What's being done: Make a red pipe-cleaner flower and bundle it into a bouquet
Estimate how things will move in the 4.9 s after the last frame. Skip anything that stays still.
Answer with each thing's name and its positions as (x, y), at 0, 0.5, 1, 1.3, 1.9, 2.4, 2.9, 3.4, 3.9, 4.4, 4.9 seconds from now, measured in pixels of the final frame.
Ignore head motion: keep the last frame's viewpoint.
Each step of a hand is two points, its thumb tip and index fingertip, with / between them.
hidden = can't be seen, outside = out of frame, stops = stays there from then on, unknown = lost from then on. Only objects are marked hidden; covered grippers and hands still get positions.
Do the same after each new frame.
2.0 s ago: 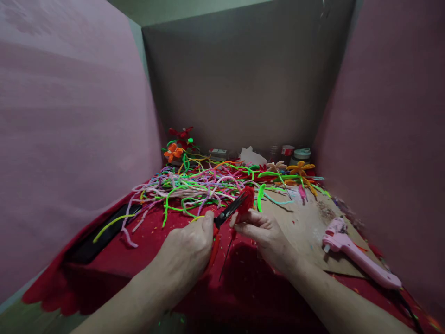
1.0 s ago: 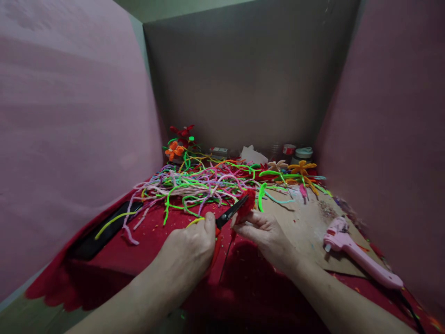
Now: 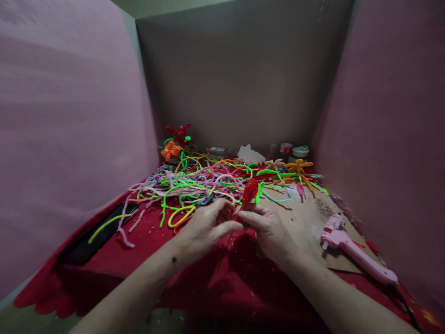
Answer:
red pipe-cleaner flower: (247, 198) (259, 193) (255, 187) stops
left hand: (237, 219)/(235, 215) (243, 210)/(243, 213) (246, 203)/(248, 205) (247, 202)/(246, 211) (248, 204)/(244, 215) (245, 203)/(245, 212) (244, 203)/(244, 209) (244, 202)/(244, 212) (247, 209)/(245, 218) (246, 205)/(245, 214) (244, 205)/(245, 214)
right hand: (240, 215)/(237, 215) (248, 202)/(246, 204) (247, 201)/(245, 203) (248, 200)/(247, 201) (246, 200)/(247, 203) (247, 200)/(246, 204) (248, 202)/(245, 198) (247, 203)/(245, 197) (246, 203)/(244, 201) stops

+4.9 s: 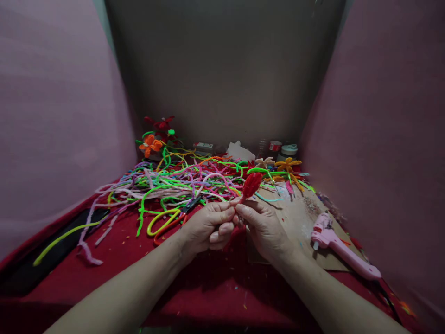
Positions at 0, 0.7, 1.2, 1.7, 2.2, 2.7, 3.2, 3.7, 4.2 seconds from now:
red pipe-cleaner flower: (248, 189) (249, 192) (250, 191) (248, 189) (251, 190) (249, 190) (250, 190) (250, 191) (263, 193)
left hand: (237, 210)/(238, 220) (239, 214)/(238, 227) (241, 211)/(242, 222) (237, 209)/(237, 220) (240, 210)/(242, 222) (239, 211)/(237, 225) (238, 211)/(239, 223) (239, 213)/(241, 219) (237, 209)/(239, 200)

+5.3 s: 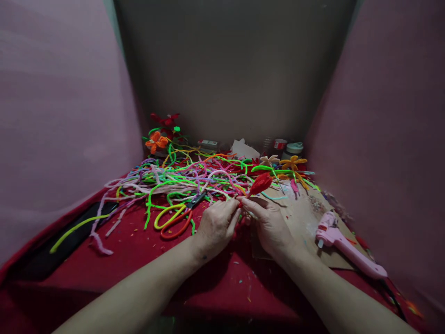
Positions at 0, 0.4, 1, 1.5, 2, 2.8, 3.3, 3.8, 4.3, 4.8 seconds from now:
red pipe-cleaner flower: (256, 188) (251, 184) (253, 185) (255, 184) (261, 180) (258, 185) (258, 182) (256, 183) stops
left hand: (240, 211)/(244, 212) (243, 203)/(241, 213) (244, 206)/(242, 216) (251, 205)/(248, 217) (245, 198)/(242, 196) (246, 211)/(248, 209) (250, 202)/(246, 211) (245, 201)/(248, 206) (243, 208)/(244, 206) (244, 203)/(243, 213)
right hand: (244, 201)/(241, 201) (243, 201)/(236, 199) (245, 201)/(240, 199) (248, 199)/(244, 201) (254, 194)/(250, 194) (249, 199)/(244, 197) (248, 199)/(240, 195) (247, 199)/(239, 197) (246, 199)/(241, 202) (245, 197)/(237, 203)

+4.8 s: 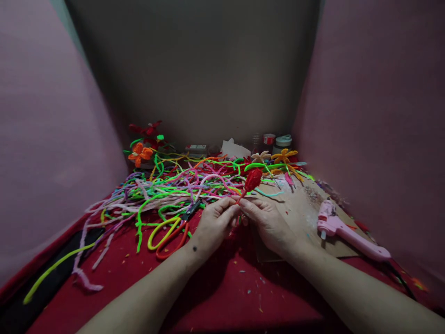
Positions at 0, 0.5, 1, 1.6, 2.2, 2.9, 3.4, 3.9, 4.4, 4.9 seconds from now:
red pipe-cleaner flower: (250, 186) (251, 184) (260, 180) (260, 181) (262, 179) (259, 183) (261, 180) (253, 183) (252, 187) (251, 189)
left hand: (241, 207)/(242, 218) (239, 206)/(242, 210) (236, 204)/(234, 204) (236, 215)/(236, 214) (237, 219)/(235, 218) (238, 230)/(238, 227) (235, 215)/(235, 214) (232, 206)/(230, 209) (244, 218)/(242, 208) (238, 210)/(239, 216)
right hand: (242, 201)/(234, 208) (242, 204)/(233, 202) (258, 193)/(253, 193) (263, 192)/(257, 191) (269, 193)/(260, 194) (265, 198)/(257, 201) (265, 193)/(258, 192) (245, 203)/(240, 203) (243, 202)/(240, 211) (237, 209)/(234, 218)

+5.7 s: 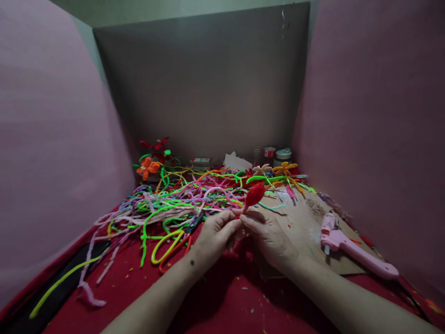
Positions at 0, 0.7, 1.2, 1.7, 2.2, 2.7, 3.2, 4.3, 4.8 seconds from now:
left hand: (242, 221)/(246, 224) (240, 223)/(243, 231) (243, 223)/(242, 235) (239, 228)/(244, 227) (243, 220)/(241, 231) (244, 221)/(245, 232) (240, 224)/(244, 231) (244, 229)/(244, 228) (235, 229)/(244, 225)
right hand: (243, 218)/(242, 221) (242, 218)/(239, 220) (240, 220)/(229, 218) (242, 216)/(237, 222) (243, 215)/(237, 232) (243, 216)/(241, 228) (241, 216)/(240, 228) (245, 216)/(238, 220) (241, 216)/(242, 230)

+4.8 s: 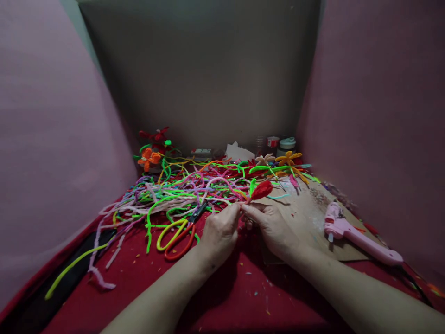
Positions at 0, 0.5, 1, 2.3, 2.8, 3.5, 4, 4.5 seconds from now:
red pipe-cleaner flower: (257, 194) (253, 189) (253, 187) (251, 187) (253, 189) (257, 191) (257, 189) (261, 188)
left hand: (237, 218)/(246, 214) (245, 208)/(246, 217) (243, 208)/(246, 219) (244, 209)/(243, 219) (244, 215)/(246, 220) (248, 213)/(247, 227) (244, 211)/(246, 223) (238, 197)/(237, 203)
right hand: (244, 205)/(245, 218) (245, 203)/(241, 221) (247, 206)/(239, 214) (245, 207)/(235, 205) (246, 208)/(240, 212) (246, 207)/(235, 216) (246, 209)/(245, 222) (249, 205)/(241, 205)

